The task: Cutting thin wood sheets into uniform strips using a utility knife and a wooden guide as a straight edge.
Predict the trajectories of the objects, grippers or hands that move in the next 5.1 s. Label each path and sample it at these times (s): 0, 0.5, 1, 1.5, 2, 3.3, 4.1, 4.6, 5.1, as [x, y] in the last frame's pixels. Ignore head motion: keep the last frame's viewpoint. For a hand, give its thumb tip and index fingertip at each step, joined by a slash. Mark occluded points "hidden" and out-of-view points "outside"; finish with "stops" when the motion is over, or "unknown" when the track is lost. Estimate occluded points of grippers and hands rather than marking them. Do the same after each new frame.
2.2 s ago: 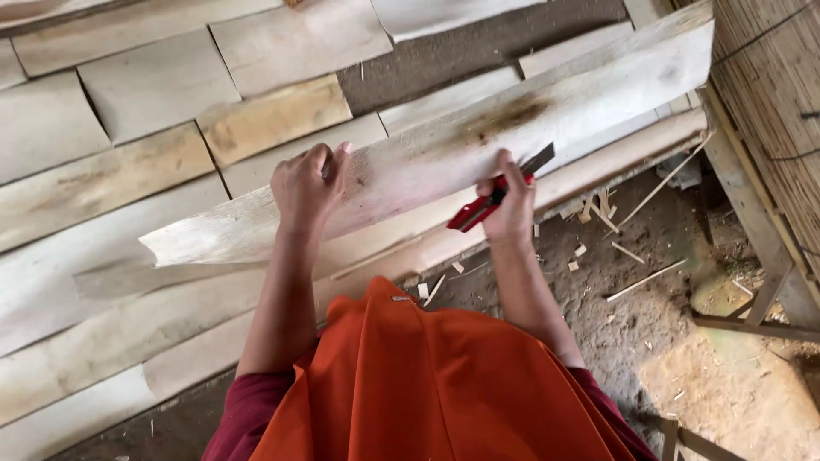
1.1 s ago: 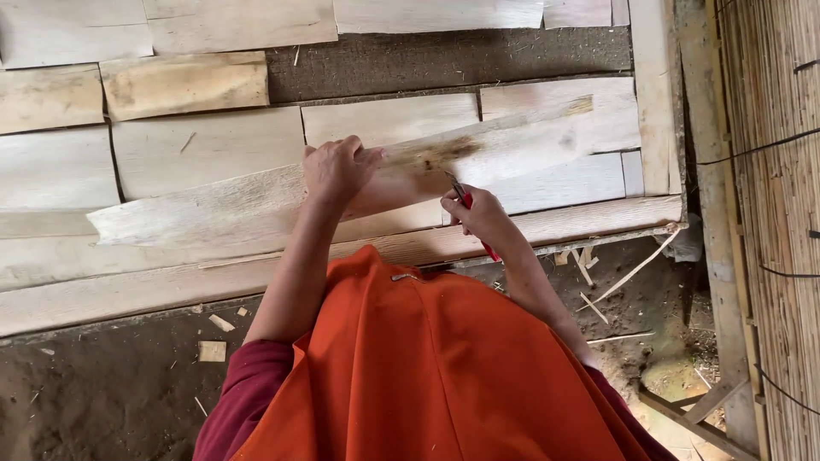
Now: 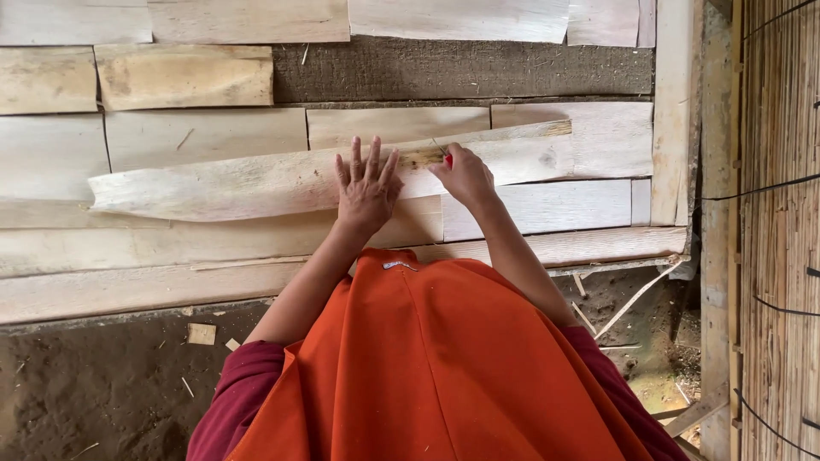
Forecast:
long pale wood veneer sheet with a brown knot: [333, 177] [335, 174] [336, 176] [330, 182] [346, 188] stops
red utility knife: [448, 160] [445, 157] [445, 162] [444, 172] [377, 174] [161, 225] [131, 233] [392, 230] [461, 239]
narrow wooden straight-edge guide: [61, 215] [61, 215] [61, 215] [61, 215] [61, 215] [104, 210] [29, 178] [361, 149] [440, 185]
left hand: [400, 186]/[396, 152] [399, 184]/[395, 150] [401, 185]/[396, 150] [399, 194]/[394, 157] [353, 208]/[346, 185] [136, 265]/[136, 261] [66, 234]/[84, 231] [374, 204]/[377, 200] [411, 222]/[415, 170]
right hand: [434, 167]/[446, 165] [434, 168]/[444, 168] [435, 171]/[445, 168] [441, 179]/[445, 176] [369, 182]/[377, 178] [139, 230]/[126, 218] [119, 240]/[95, 202] [370, 231]/[391, 184] [447, 242]/[467, 205]

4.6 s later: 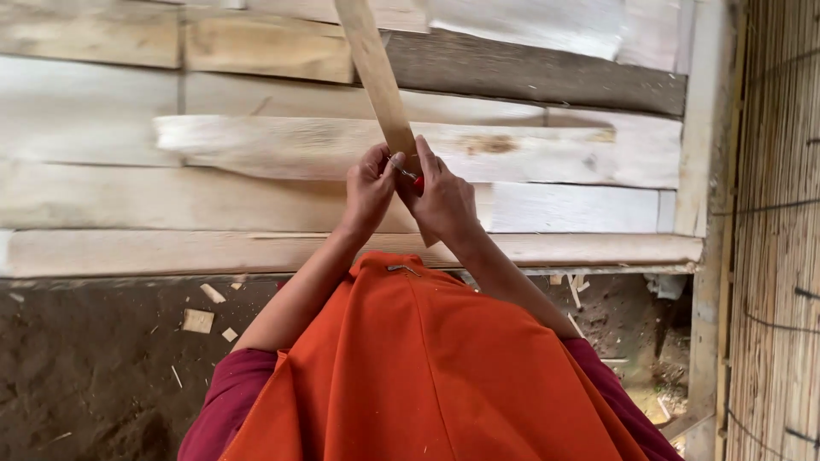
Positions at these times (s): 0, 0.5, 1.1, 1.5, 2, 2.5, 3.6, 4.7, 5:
long pale wood veneer sheet with a brown knot: [384, 150] [373, 157] [378, 160] [446, 146] [447, 143] [441, 143] [453, 150] [453, 142] [463, 139]
red utility knife: [418, 183] [477, 206] [489, 205] [533, 187] [512, 192] [472, 195] [476, 180] [443, 199] [442, 199]
narrow wooden straight-edge guide: [388, 109] [458, 158] [466, 146] [533, 131] [506, 141] [461, 143] [474, 125] [430, 144] [431, 142]
left hand: [405, 152]/[407, 150] [428, 191]/[433, 139] [427, 181]/[433, 124] [496, 173]/[500, 115] [462, 153]/[460, 115] [445, 156]/[458, 127] [411, 166]/[415, 124] [428, 170]/[428, 139] [428, 172]/[430, 138]
right hand: [397, 182]/[419, 139] [464, 207]/[482, 174] [471, 205]/[491, 171] [513, 181]/[542, 155] [494, 189]/[518, 160] [458, 193]/[480, 163] [460, 177]/[484, 146] [427, 200]/[449, 160] [426, 200]/[450, 161]

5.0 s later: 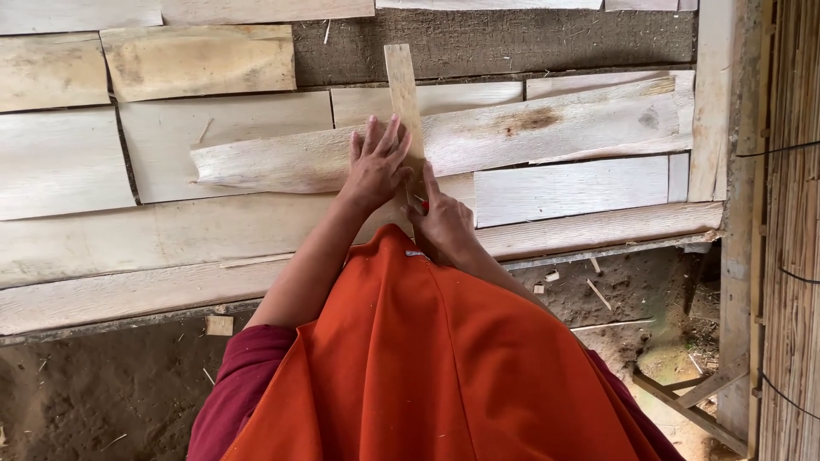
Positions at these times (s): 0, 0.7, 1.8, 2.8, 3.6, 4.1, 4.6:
red utility knife: [424, 205] [421, 201] [455, 180] [441, 185] [451, 229] [452, 208] [438, 186]
left hand: [411, 172]/[411, 135] [411, 174]/[409, 135] [407, 184]/[408, 137] [408, 186]/[408, 136] stops
right hand: [406, 207]/[431, 162] [407, 208]/[431, 163] [448, 142]/[446, 147] [421, 140]/[426, 139] [433, 193]/[435, 194] [436, 165]/[442, 168] [422, 143]/[426, 143]

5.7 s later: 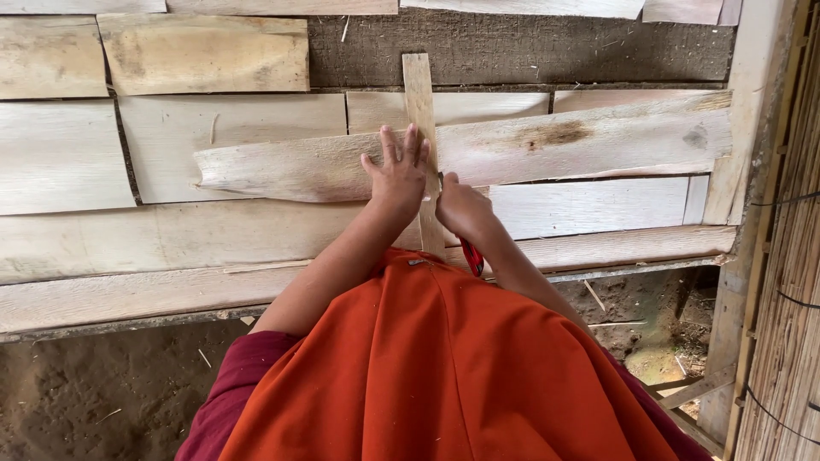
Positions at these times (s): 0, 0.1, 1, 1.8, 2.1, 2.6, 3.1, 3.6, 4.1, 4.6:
long pale wood veneer sheet with a brown knot: [464, 152] [464, 152] [464, 152] [464, 152] [464, 152] [469, 152] [487, 153] [484, 156] [466, 169] [485, 169]
red utility knife: [464, 238] [466, 250] [451, 198] [457, 243] [444, 238] [525, 212] [537, 202] [525, 213] [477, 221] [535, 215]
right hand: [443, 197]/[446, 196] [446, 206]/[447, 205] [435, 155]/[439, 153] [441, 200]/[441, 196] [447, 230]/[445, 224] [542, 180]/[553, 180] [551, 170]/[557, 181] [525, 184]/[530, 197] [452, 202]/[471, 200] [534, 182]/[544, 193]

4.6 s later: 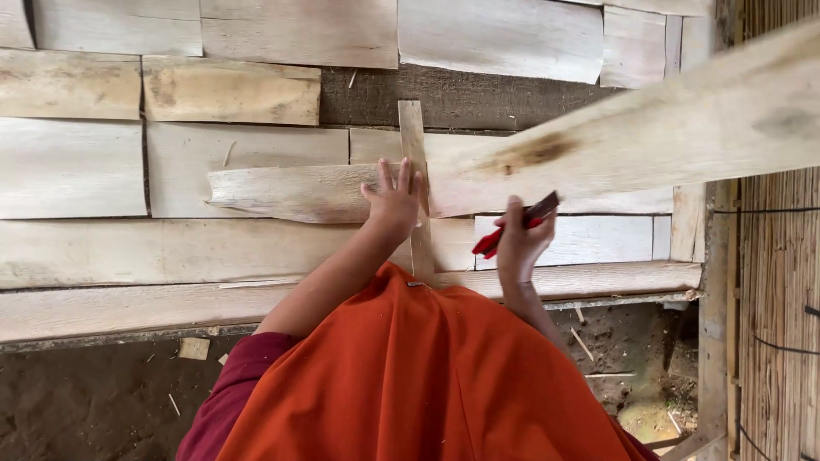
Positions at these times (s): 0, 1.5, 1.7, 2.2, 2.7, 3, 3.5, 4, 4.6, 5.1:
red utility knife: [515, 225] [447, 221] [449, 218] [450, 217] [451, 214] [451, 213] [450, 221] [446, 227] [450, 247] [446, 226]
right hand: [512, 195]/[521, 205] [430, 178]/[435, 182] [437, 177]/[439, 181] [434, 177]/[437, 182] [438, 175]/[437, 181] [432, 178]/[437, 184] [434, 177]/[438, 181] [426, 178]/[431, 179] [433, 208]/[435, 207] [430, 183]/[435, 184]

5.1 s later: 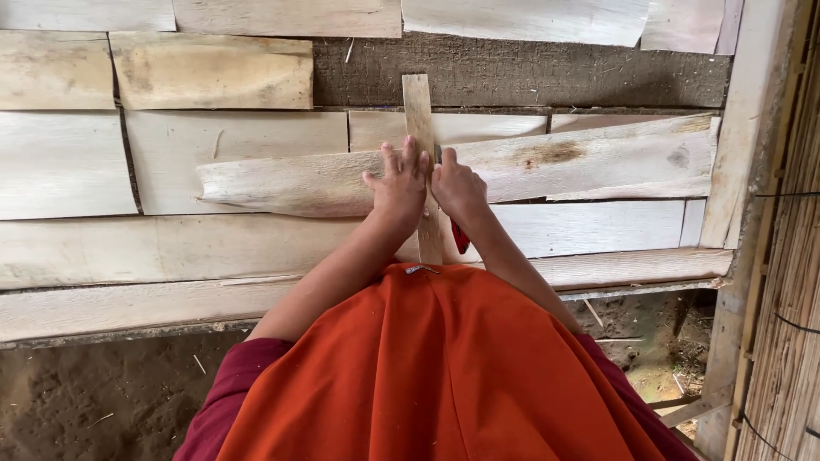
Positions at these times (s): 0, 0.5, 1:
red utility knife: [454, 215] [462, 213] [459, 239]
right hand: [438, 168]/[444, 169] [436, 166]/[445, 165] [440, 186]/[447, 192]

